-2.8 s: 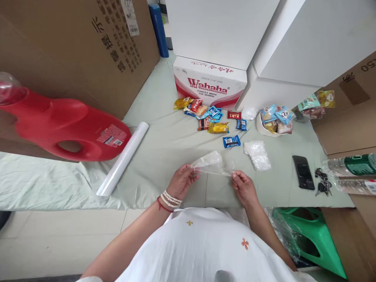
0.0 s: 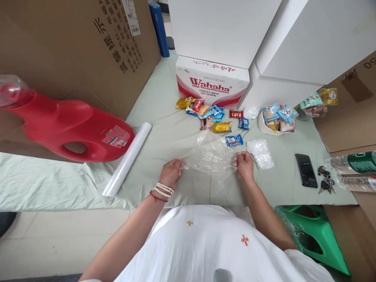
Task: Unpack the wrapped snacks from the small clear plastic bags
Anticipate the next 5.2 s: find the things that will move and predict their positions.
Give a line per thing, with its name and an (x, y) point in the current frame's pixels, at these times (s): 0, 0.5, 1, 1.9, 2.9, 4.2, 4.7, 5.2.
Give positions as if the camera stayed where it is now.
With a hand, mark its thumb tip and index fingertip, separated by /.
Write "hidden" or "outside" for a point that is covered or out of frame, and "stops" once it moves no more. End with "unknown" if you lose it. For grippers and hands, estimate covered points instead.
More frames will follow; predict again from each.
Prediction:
red and white snack packet: (198, 104) (198, 104) (198, 104) (198, 104) (208, 158) (208, 162) (208, 162) (211, 160)
clear plastic sheet: (210, 157) (214, 160) (202, 157) (201, 161) (201, 161) (207, 165) (201, 155) (212, 156)
yellow snack packet: (222, 127) (222, 127) (222, 127) (222, 127) (222, 127) (222, 127) (218, 139) (228, 136)
left hand: (182, 157)/(182, 165) (194, 169)/(205, 161) (186, 172)/(191, 159) (180, 176)/(183, 162) (179, 185)/(183, 168) (181, 167)/(181, 169) (172, 155)/(171, 144) (205, 162)/(212, 158)
right hand: (237, 152)/(239, 155) (233, 151)/(233, 153) (221, 170)/(216, 161) (211, 105)/(210, 108) (216, 156)/(217, 157) (232, 169)/(226, 168) (228, 140)/(223, 136) (234, 136)/(231, 134)

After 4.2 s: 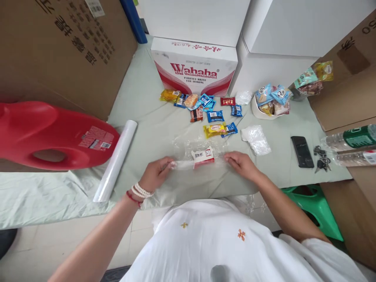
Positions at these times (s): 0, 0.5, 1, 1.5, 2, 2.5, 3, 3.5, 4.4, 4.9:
red and white snack packet: (203, 157) (203, 157) (205, 153) (205, 152) (196, 155) (195, 155) (199, 151) (200, 150) (209, 148) (295, 94)
clear plastic sheet: (201, 158) (194, 149) (206, 148) (203, 146) (197, 153) (187, 154) (202, 151) (205, 151) (209, 147) (297, 92)
yellow snack packet: (215, 130) (211, 130) (221, 126) stops
left hand: (173, 164)/(175, 165) (162, 152)/(159, 141) (198, 155)/(206, 150) (199, 154)/(202, 149) (187, 153)/(190, 149) (171, 143)/(173, 144) (202, 155)/(206, 153) (204, 165)/(210, 156) (203, 165)/(206, 156) (192, 171)/(195, 163)
right hand: (227, 159)/(221, 160) (220, 129)/(215, 126) (227, 125)/(223, 123) (204, 131)/(204, 131) (204, 160)/(195, 157) (205, 161)/(192, 159) (206, 171)/(197, 166) (219, 149)/(218, 149) (207, 150)/(209, 144) (301, 95)/(298, 89)

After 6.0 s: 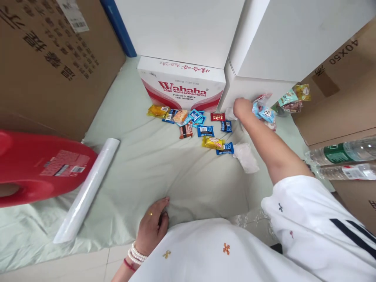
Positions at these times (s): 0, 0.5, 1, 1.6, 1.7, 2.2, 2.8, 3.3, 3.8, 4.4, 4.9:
red and white snack packet: (264, 99) (264, 99) (264, 99) (269, 92) (275, 87) (237, 133) stops
clear plastic sheet: (264, 99) (264, 99) (264, 99) (268, 92) (273, 86) (237, 133) stops
clear plastic sheet: hidden (222, 127) (182, 191) (169, 196) (168, 196) (172, 183) (185, 194) (180, 196) (174, 208) (186, 200) (183, 184)
small folded plastic sheet: (231, 114) (220, 128) (223, 132) stops
folded plastic sheet: (247, 159) (247, 159) (247, 159) (247, 159) (247, 159) (247, 159) (247, 159) (245, 157) (253, 145) (217, 124) (217, 124)
left hand: (164, 212)/(169, 201) (164, 205)/(168, 200) (181, 194)/(183, 191) (167, 200)/(169, 196) (167, 199)/(166, 196) (169, 189)/(168, 185) (183, 195)/(183, 198) (169, 190)/(166, 191) (163, 202)/(162, 204) (174, 195)/(175, 198) (185, 188)/(185, 192)
right hand: (237, 106)/(238, 105) (231, 127)/(229, 131) (239, 128)/(235, 123) (271, 91)/(275, 90) (269, 96)/(273, 92) (234, 135)/(236, 133) (191, 188)/(186, 190) (244, 167)/(245, 158) (250, 147)/(255, 138) (197, 184)/(196, 184) (188, 195)/(191, 196)

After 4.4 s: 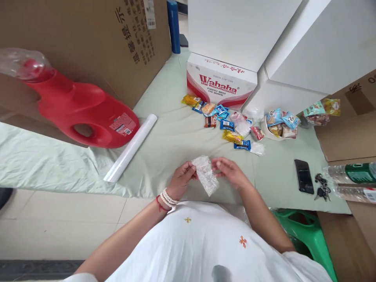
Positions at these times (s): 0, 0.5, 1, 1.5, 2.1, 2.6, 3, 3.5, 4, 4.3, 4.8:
clear plastic sheet: (206, 174) (204, 161) (207, 170) (210, 176) (218, 175) (204, 163) (193, 167) (195, 167) (213, 156) (215, 159) (197, 154)
bunch of green, red and yellow snack bags: (320, 112) (320, 112) (320, 112) (320, 112) (320, 112) (320, 112) (320, 110) (319, 103) stops
left hand: (197, 166)/(196, 171) (207, 163)/(203, 169) (202, 159)/(200, 168) (210, 168)/(205, 174) (216, 177)/(211, 180) (201, 167)/(194, 170) (194, 177)/(185, 174) (195, 171)/(186, 169) (212, 157)/(205, 159) (211, 163)/(206, 162) (180, 155)/(179, 155)
right hand: (218, 162)/(215, 164) (207, 171)/(208, 174) (209, 174)/(210, 178) (213, 170)/(214, 170) (225, 165)/(224, 166) (296, 145)/(298, 146) (317, 124)/(312, 121) (320, 109)/(308, 112) (288, 137)/(285, 143) (211, 166)/(210, 165) (212, 158)/(211, 162)

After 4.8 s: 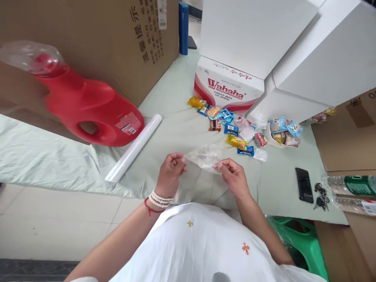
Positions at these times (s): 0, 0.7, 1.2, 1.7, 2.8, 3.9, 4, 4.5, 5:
clear plastic sheet: (203, 159) (211, 163) (211, 158) (211, 165) (207, 167) (207, 167) (207, 167) (207, 159) (202, 157)
blue snack packet: (246, 150) (246, 150) (246, 150) (246, 150) (240, 124) (205, 166) stops
blue snack packet: (231, 130) (231, 130) (231, 130) (231, 130) (231, 130) (203, 168) stops
left hand: (187, 159)/(184, 158) (196, 153)/(195, 160) (191, 153)/(189, 160) (197, 160)/(197, 151) (192, 179)/(195, 163) (184, 186)/(189, 166) (182, 196)/(189, 181) (183, 158)/(181, 161) (181, 150)/(180, 152)
right hand: (218, 164)/(216, 167) (228, 167)/(227, 169) (241, 155)/(243, 159) (234, 156)/(232, 157) (240, 132)/(242, 123) (210, 185)/(209, 167) (214, 201)/(212, 184) (226, 164)/(223, 167) (211, 162)/(207, 159)

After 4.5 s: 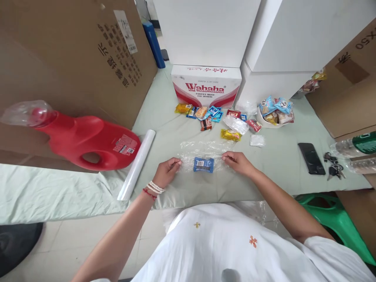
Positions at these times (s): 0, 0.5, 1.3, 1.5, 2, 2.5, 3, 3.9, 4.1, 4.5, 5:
clear plastic sheet: (204, 158) (199, 157) (207, 159) (205, 161) (202, 162) (199, 163) (201, 165) (207, 163) (198, 162) (204, 157) (246, 146)
blue snack packet: (203, 164) (201, 164) (207, 165) (206, 164) (201, 163) (201, 164) (200, 165) (202, 163) (197, 163) (219, 155) (244, 146)
blue snack packet: (203, 166) (200, 166) (207, 166) (206, 167) (200, 165) (200, 165) (199, 166) (200, 164) (197, 164) (218, 156) (244, 148)
left hand: (181, 163)/(181, 167) (178, 156)/(179, 158) (201, 167)/(206, 161) (201, 167)/(206, 164) (187, 160)/(190, 153) (180, 154)/(178, 159) (196, 163)/(192, 166) (207, 176)/(215, 168) (205, 178)/(211, 171) (189, 163)/(193, 161) (181, 176)/(181, 175)
right hand: (223, 158)/(222, 161) (207, 160)/(204, 158) (207, 147)/(208, 141) (205, 154)/(204, 156) (207, 168)/(199, 169) (208, 169)/(200, 170) (203, 171)/(198, 171) (214, 159)/(215, 161) (200, 156)/(199, 158) (190, 170)/(194, 163) (252, 147)/(252, 143)

